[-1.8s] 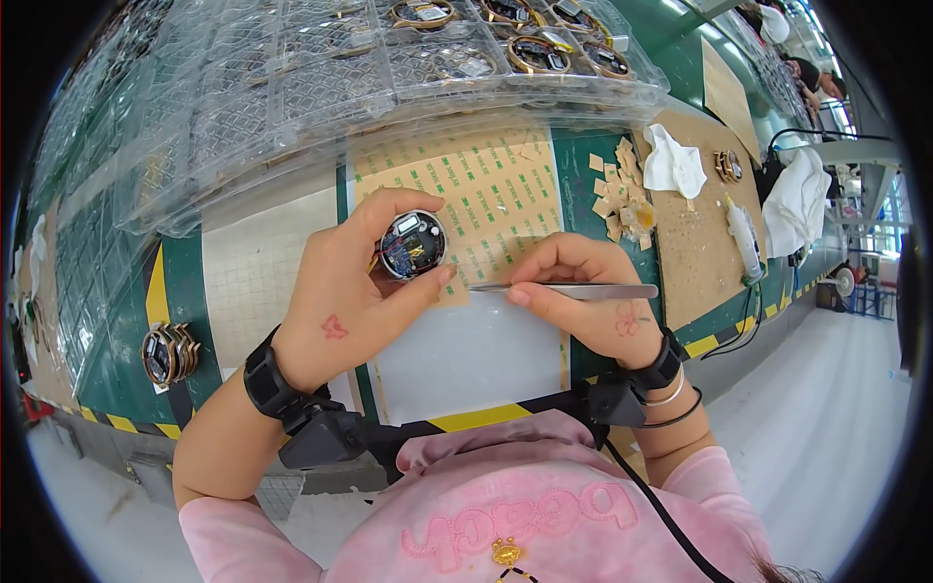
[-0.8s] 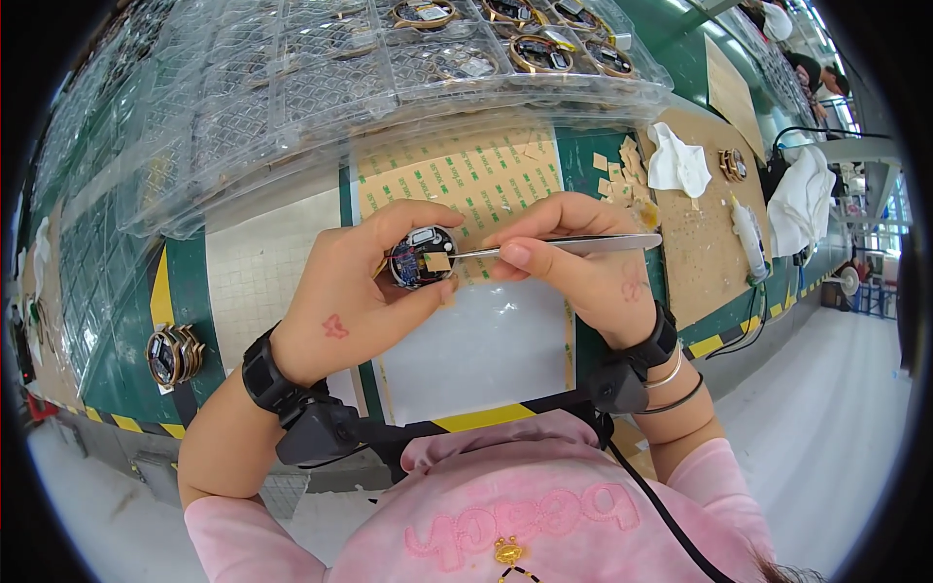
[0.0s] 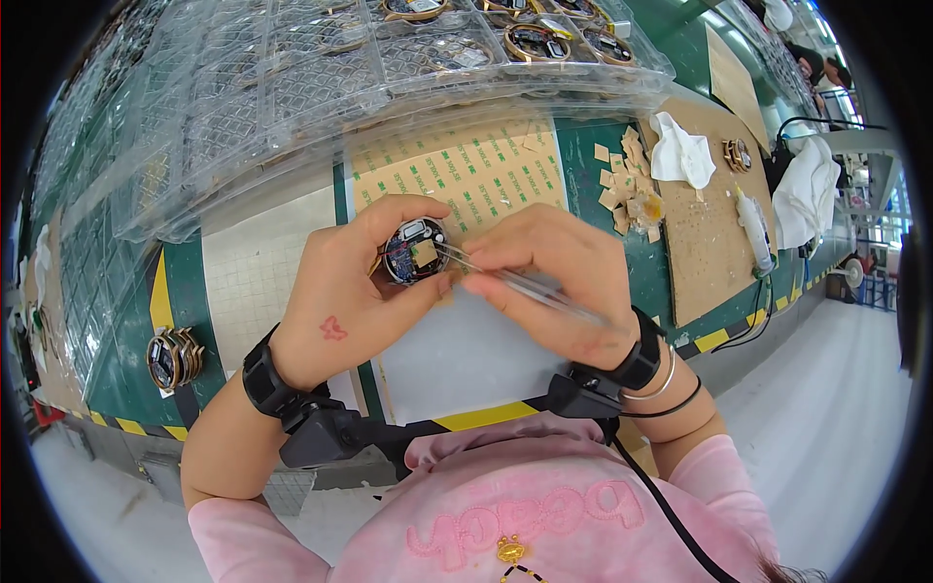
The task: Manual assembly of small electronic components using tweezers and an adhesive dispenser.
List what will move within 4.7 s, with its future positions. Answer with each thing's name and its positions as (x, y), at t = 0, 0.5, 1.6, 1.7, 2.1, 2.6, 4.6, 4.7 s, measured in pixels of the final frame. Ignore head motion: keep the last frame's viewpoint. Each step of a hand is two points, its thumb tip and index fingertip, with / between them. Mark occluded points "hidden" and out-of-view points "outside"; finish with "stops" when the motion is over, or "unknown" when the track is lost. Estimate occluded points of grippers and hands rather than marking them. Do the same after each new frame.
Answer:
round open smartwatch case: (415, 251) (415, 248) (411, 251) (414, 250) (417, 255) (420, 268) (423, 280) (423, 280)
metal tweezers: (525, 286) (535, 286) (541, 280) (546, 271) (544, 280) (545, 278) (543, 259) (543, 257)
tan adhesive square with paper backing: (424, 252) (423, 249) (420, 251) (424, 250) (424, 255) (426, 268) (429, 280) (429, 279)
left hand: (440, 282)/(444, 218) (441, 277)/(441, 212) (439, 279)/(440, 212) (440, 278)/(442, 210) (439, 280)/(447, 215) (435, 288)/(456, 233) (431, 300)/(466, 246) (431, 300)/(466, 246)

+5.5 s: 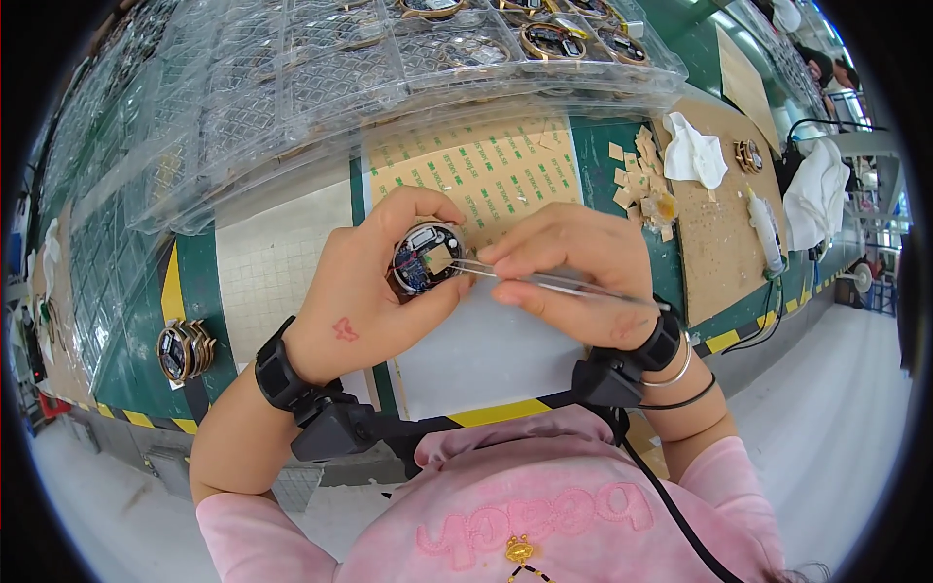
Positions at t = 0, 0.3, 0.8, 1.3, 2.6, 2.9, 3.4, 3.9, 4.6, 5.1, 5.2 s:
round open smartwatch case: (429, 258) (431, 254) (431, 250) (427, 248) (423, 243) (419, 242) (426, 210) (449, 219) (450, 247) (452, 253) (446, 254)
metal tweezers: (557, 284) (554, 287) (537, 312) (530, 326) (659, 269) (680, 286) (527, 323) (513, 321) (576, 260) (554, 272) (553, 263)
tan adhesive square with paper backing: (437, 258) (438, 251) (439, 243) (435, 241) (605, 200) stops
left hand: (453, 279)/(461, 217) (455, 281)/(466, 211) (447, 279)/(444, 207) (450, 274)/(435, 202) (454, 276)/(441, 207) (454, 275)/(441, 203) (418, 282)/(433, 145) (432, 306)/(458, 162) (449, 272)/(478, 198) (445, 261)/(474, 196) (441, 259)/(464, 192)
right hand: (506, 292)/(505, 272) (501, 289)/(505, 268) (487, 300)/(492, 281) (480, 303)/(484, 290) (633, 245)/(647, 234) (652, 265)/(664, 253) (519, 247)/(484, 243) (478, 269)/(442, 256) (513, 240)/(487, 222) (500, 247)/(485, 218) (498, 245)/(485, 212)

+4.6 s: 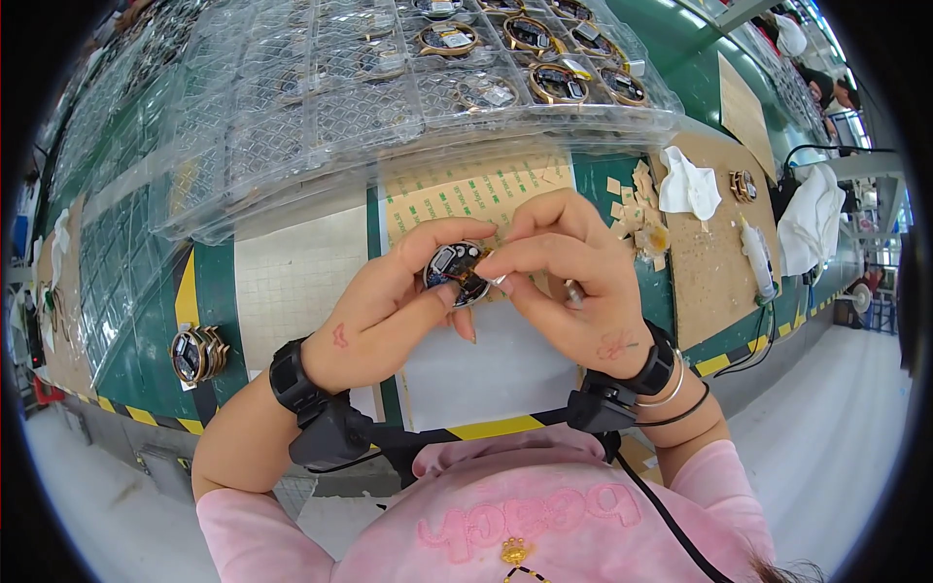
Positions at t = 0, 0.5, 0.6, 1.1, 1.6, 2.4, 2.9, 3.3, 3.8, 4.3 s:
round open smartwatch case: (456, 273) (458, 278) (453, 279) (449, 279) (448, 286) (451, 280) (453, 279) (453, 276) (454, 269) (446, 254)
metal tweezers: (570, 289) (550, 299) (549, 290) (549, 284) (548, 293) (540, 289) (530, 293) (528, 291) (525, 286) (516, 290)
left hand: (455, 296)/(483, 229) (451, 285)/(480, 227) (448, 284)/(471, 222) (445, 285)/(467, 237) (443, 285)/(469, 247) (444, 276)/(469, 235) (446, 276)/(467, 235) (443, 278)/(466, 236) (442, 284)/(467, 225) (446, 264)/(451, 203)
right hand: (513, 269)/(491, 253) (502, 275)/(489, 249) (500, 273)/(489, 243) (500, 276)/(495, 256) (497, 281)/(493, 262) (489, 285)/(495, 259) (486, 281)/(499, 263) (481, 280)/(494, 262) (477, 277)/(487, 263) (484, 267)/(474, 246)

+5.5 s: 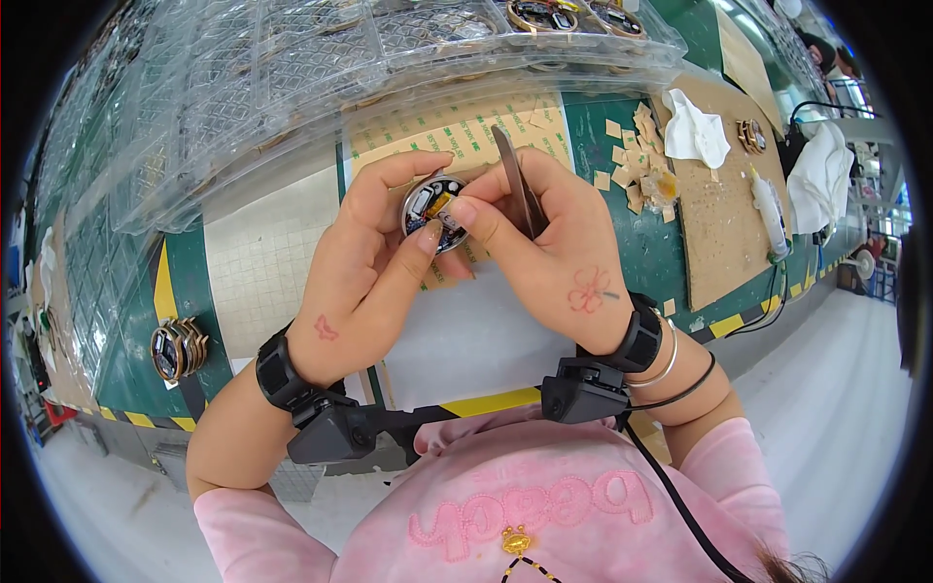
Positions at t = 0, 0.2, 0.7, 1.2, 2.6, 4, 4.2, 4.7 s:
round open smartwatch case: (436, 214) (439, 214) (442, 218) (429, 223) (446, 223) (493, 52) (452, 160) (391, 154)
metal tweezers: (523, 192) (531, 181) (515, 177) (505, 198) (506, 187) (575, 18) (531, 119) (610, 196)
left hand: (429, 238)/(443, 159) (429, 240)/(442, 158) (431, 241)/(443, 159) (415, 220)/(444, 162) (425, 237)/(451, 166) (411, 221)/(420, 153) (413, 205)/(420, 149) (379, 161)/(398, 159)
right hand: (460, 212)/(472, 201) (456, 211)/(469, 200) (461, 213)/(448, 196) (445, 234)/(446, 202) (454, 236)/(465, 237) (496, 67)/(490, 28) (460, 162)/(456, 112) (618, 121)/(542, 169)

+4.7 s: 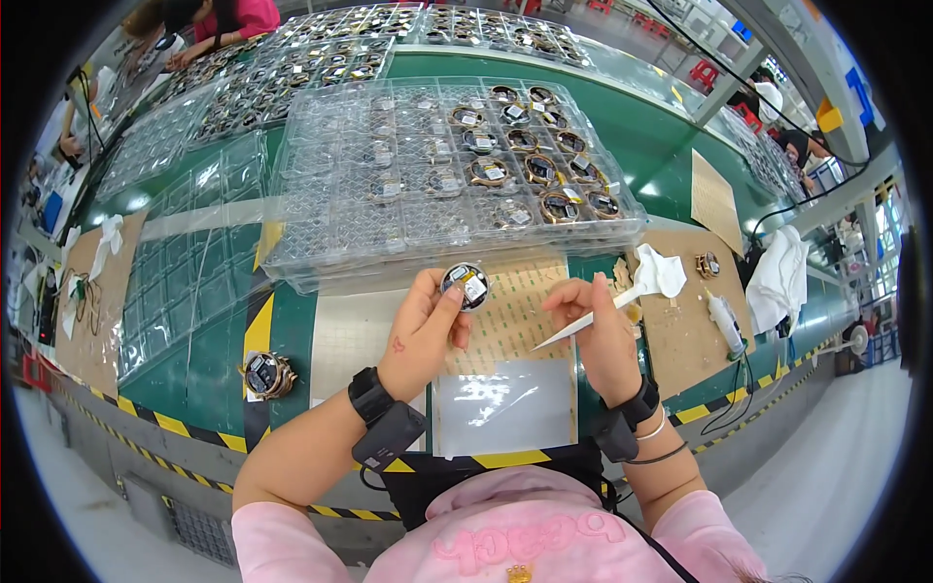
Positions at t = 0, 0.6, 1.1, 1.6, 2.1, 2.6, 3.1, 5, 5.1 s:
round open smartwatch case: (465, 286) (349, 286) (285, 437) (328, 416) (327, 416) (355, 410) (462, 356) (491, 357) (491, 357)
metal tweezers: (589, 318) (576, 351) (451, 401) (432, 398) (430, 398) (510, 353) (576, 332) (562, 345) (563, 346)
small grey tape square: hidden hidden hidden (364, 398) (363, 398) (422, 364) (495, 337) stops
left hand: (459, 288)/(467, 289) (337, 296)/(365, 279) (283, 435)/(283, 416) (333, 417)/(325, 398) (334, 416)/(327, 393) (357, 414)/(357, 384) (474, 359)/(477, 340) (479, 349)/(502, 333) (478, 349)/(502, 333)
right hand: (594, 273)/(551, 303) (553, 340)/(545, 338) (412, 411)/(410, 404) (395, 400)/(402, 396) (394, 405)/(402, 397) (489, 352)/(495, 351) (560, 328)/(560, 330) (544, 357)/(554, 340) (544, 358)/(554, 340)

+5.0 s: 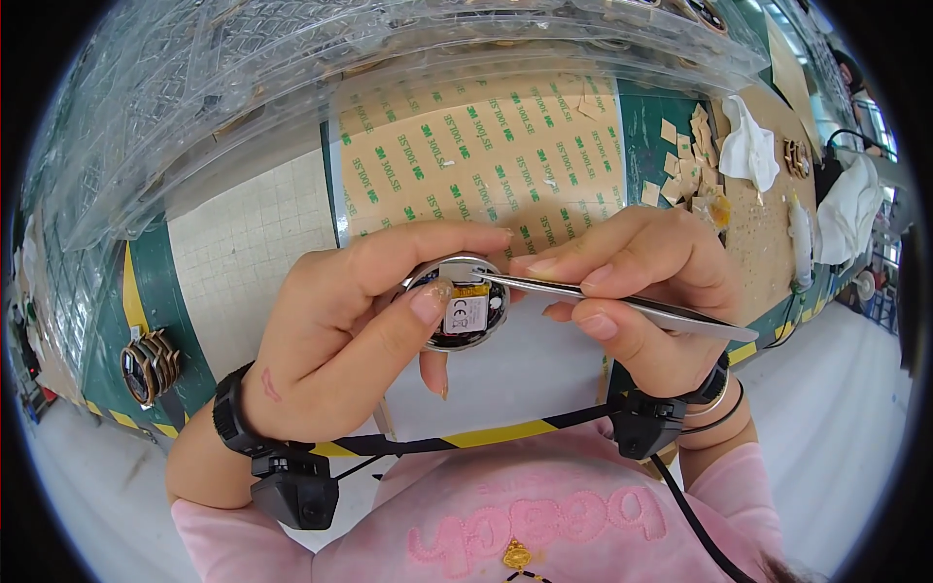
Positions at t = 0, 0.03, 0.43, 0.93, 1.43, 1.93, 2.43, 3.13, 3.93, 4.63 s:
metal tweezers: (618, 302) (619, 302) (618, 307) (617, 307) (616, 308) (615, 312) (589, 341) (586, 347) (572, 343) (576, 341)
small grey tape square: (458, 271) (458, 271) (457, 272) (457, 270) (457, 269) (458, 270) (452, 268) (450, 261) (447, 253) (444, 252)
left hand: (427, 293)/(484, 236) (426, 292)/(483, 237) (427, 293)/(481, 234) (429, 293)/(481, 229) (426, 292)/(481, 230) (425, 287)/(478, 234) (422, 282)/(483, 232) (422, 263)/(475, 223) (421, 252)/(474, 213) (414, 267)/(472, 206)
right hand: (575, 323)/(601, 283) (574, 323)/(601, 283) (569, 322)/(596, 288) (572, 327)/(597, 289) (573, 324)/(597, 291) (573, 321)/(590, 295) (552, 337)/(576, 319) (539, 338)/(563, 332) (537, 322)/(560, 318) (543, 324)/(565, 319)

